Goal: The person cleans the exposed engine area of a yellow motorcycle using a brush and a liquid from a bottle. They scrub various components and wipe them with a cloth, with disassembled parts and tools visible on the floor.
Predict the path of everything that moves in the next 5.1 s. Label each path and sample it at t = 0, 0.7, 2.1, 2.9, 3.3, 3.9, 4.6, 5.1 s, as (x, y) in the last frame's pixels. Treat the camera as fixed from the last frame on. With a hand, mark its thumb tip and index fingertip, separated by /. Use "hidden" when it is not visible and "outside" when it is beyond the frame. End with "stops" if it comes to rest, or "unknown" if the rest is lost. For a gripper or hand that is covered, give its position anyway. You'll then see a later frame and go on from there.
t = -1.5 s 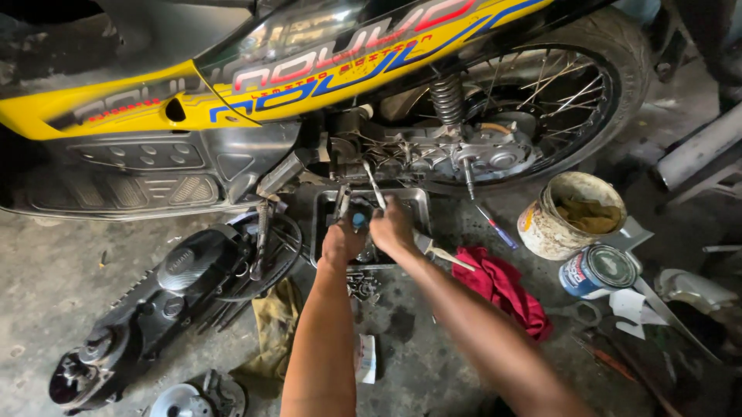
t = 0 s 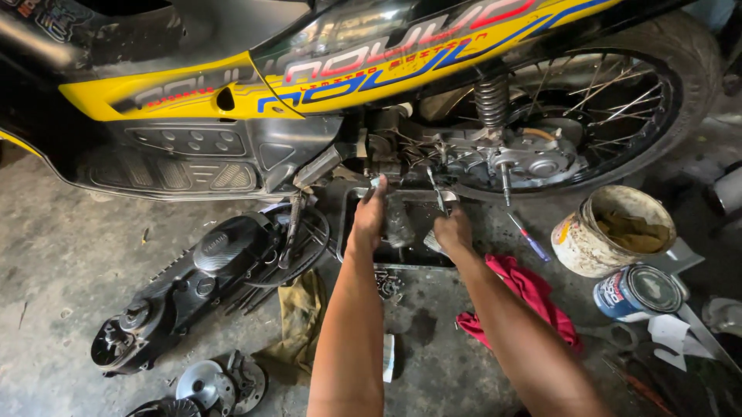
clear plastic bottle with blue cap: (394, 217) (390, 213) (382, 220) (348, 221) (351, 225) (357, 210) (362, 213) (363, 210)
left hand: (387, 175)/(381, 191) (396, 197)/(390, 201) (387, 206)/(380, 209) (349, 215)/(348, 216) (349, 219)/(349, 219) (368, 200)/(363, 196) (351, 195)/(348, 204) (362, 190)/(355, 199)

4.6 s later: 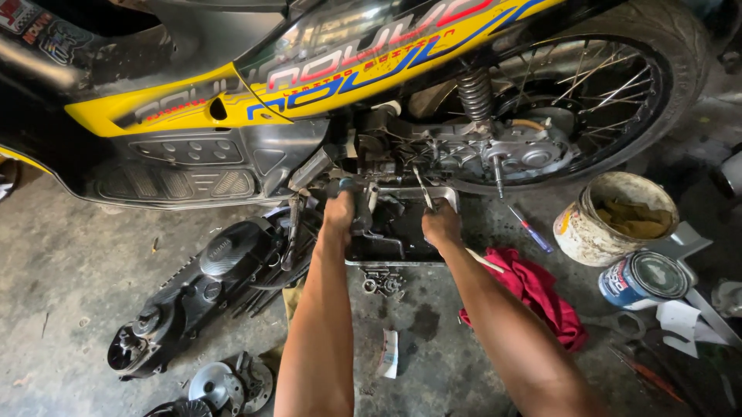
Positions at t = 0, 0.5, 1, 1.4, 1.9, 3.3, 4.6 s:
clear plastic bottle with blue cap: (357, 207) (360, 205) (381, 215) (395, 220) (362, 244) (354, 235) (357, 226)
white toothbrush: (423, 188) (423, 186) (429, 184) (432, 185) (409, 193) (415, 189) (427, 183)
left hand: (344, 190)/(344, 199) (356, 185)/(351, 195) (381, 197)/(389, 209) (404, 204)/(399, 213) (372, 254)/(358, 243) (364, 232)/(350, 229) (362, 225)/(360, 232)
right hand: (428, 208)/(432, 204) (430, 206)/(432, 203) (435, 207)/(436, 203) (437, 209)/(439, 207) (420, 213)/(415, 209) (426, 215)/(424, 206) (440, 202)/(439, 203)

